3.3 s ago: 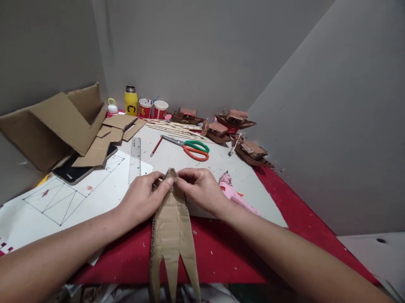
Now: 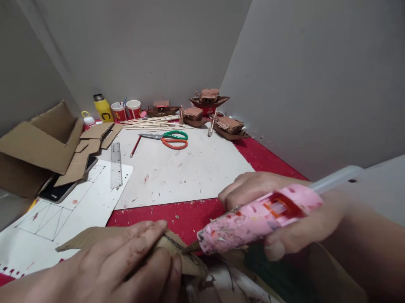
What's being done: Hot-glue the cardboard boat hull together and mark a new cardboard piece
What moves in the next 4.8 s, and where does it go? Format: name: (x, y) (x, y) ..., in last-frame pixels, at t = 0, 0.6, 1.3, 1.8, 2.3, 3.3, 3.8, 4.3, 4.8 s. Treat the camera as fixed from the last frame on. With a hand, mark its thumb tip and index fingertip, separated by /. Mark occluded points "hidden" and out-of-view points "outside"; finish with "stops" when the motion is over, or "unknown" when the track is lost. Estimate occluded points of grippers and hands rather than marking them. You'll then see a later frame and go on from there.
cardboard boat hull: hidden (130, 237) (156, 266) (152, 265) (136, 243) (152, 221) (151, 216) (153, 219) (153, 221)
pink hot glue gun: (266, 217) (273, 225) (264, 193) (259, 190) (235, 182) (218, 177) stops
right hand: (260, 255)/(269, 242) (255, 260)/(285, 246) (270, 227)/(247, 230) (271, 219)/(245, 224) unknown

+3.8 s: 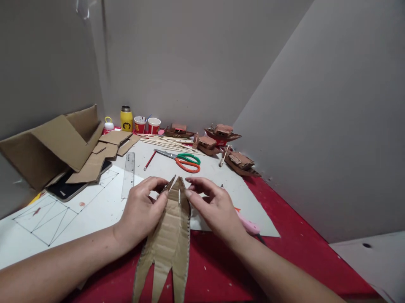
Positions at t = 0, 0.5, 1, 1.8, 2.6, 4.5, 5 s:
cardboard boat hull: (168, 237) (170, 242) (171, 244) (171, 248) (175, 250) (141, 202) (143, 201)
left hand: (166, 191)/(172, 188) (173, 196)/(176, 192) (178, 196)/(179, 196) (175, 198)/(175, 199) (179, 195)/(177, 198) (145, 154)/(165, 166) (143, 155)/(166, 172)
right hand: (184, 191)/(184, 182) (183, 198)/(183, 197) (183, 199)/(183, 202) (183, 202)/(180, 205) (183, 201)/(184, 204) (212, 169)/(200, 175) (206, 173)/(201, 186)

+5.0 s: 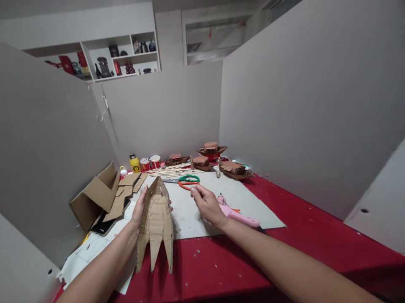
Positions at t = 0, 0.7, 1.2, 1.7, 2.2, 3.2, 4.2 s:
cardboard boat hull: (156, 219) (163, 231) (169, 238) (166, 213) (175, 206) (185, 206) (174, 241)
left hand: (150, 187)/(166, 194) (160, 193)/(174, 199) (165, 197)/(179, 203) (160, 195)/(160, 190) (176, 216)/(173, 190) (181, 217)/(186, 192) (173, 199)/(177, 198)
right hand: (190, 188)/(193, 198) (188, 192)/(185, 196) (187, 195)/(187, 200) (186, 199)/(183, 194) (189, 208)/(181, 209) (189, 205)/(189, 218) (191, 192)/(190, 191)

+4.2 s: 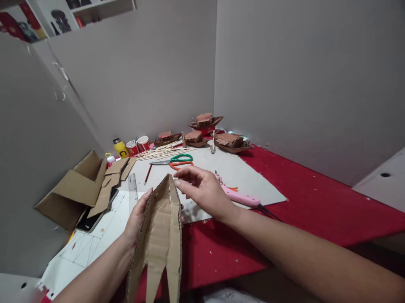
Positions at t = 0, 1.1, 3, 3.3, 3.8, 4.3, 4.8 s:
cardboard boat hull: (159, 237) (175, 252) (174, 251) (170, 250) (169, 248) (172, 253) (171, 254)
pink hot glue gun: (232, 194) (232, 194) hidden (188, 190) (179, 189) (178, 187) (188, 183)
left hand: (155, 190)/(163, 186) (161, 203)/(159, 198) (165, 209)/(161, 203) (165, 209)/(163, 206) (165, 209)/(164, 206) (165, 209)/(163, 206) (169, 203)/(166, 206)
right hand: (174, 181)/(174, 179) (197, 193)/(192, 183) unknown

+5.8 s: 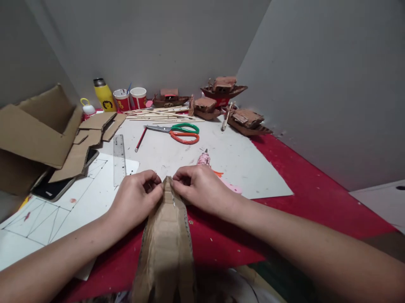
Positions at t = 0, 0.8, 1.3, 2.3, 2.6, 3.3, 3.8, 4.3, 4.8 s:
cardboard boat hull: (166, 240) (168, 243) (170, 243) (170, 245) (169, 246) (163, 242) (170, 245) (171, 261) (174, 261)
left hand: (163, 185)/(162, 191) (163, 185)/(162, 191) (165, 184)/(163, 191) (165, 185)/(163, 192) (165, 185)/(164, 192) (160, 189)/(163, 192) (160, 183)/(160, 191) (159, 188)/(155, 191) (151, 178)/(148, 173)
right hand: (174, 182)/(173, 189) (176, 183)/(175, 188) (176, 184)/(175, 190) (175, 184)/(175, 189) (175, 183)/(174, 189) (171, 183)/(168, 187) (171, 181)/(167, 188) (168, 190)/(167, 196) (179, 179)/(175, 184)

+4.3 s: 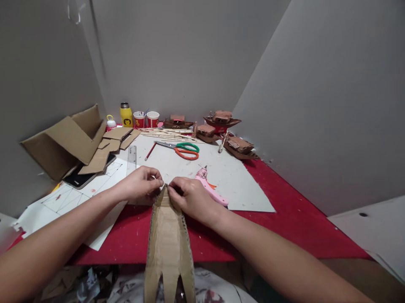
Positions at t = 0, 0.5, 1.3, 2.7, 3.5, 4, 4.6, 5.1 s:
cardboard boat hull: (168, 242) (172, 232) (172, 214) (137, 199) (161, 208) (164, 212) (164, 215) (165, 223)
pink hot glue gun: (206, 183) hidden hidden (255, 151) (221, 174) (218, 176) (218, 179) (222, 182)
left hand: (165, 185)/(162, 188) (160, 177)/(158, 174) (167, 166)/(183, 181) (140, 143)/(166, 171) (161, 166)/(180, 174) (163, 170)/(184, 177) (165, 171)/(186, 182) (169, 178)/(189, 184)
right hand: (172, 190)/(170, 194) (181, 177)/(178, 181) (191, 163)/(188, 168) (244, 161)/(232, 160) (220, 177)/(211, 192) (221, 177)/(216, 197) (223, 180)/(221, 200) (227, 187)/(229, 204)

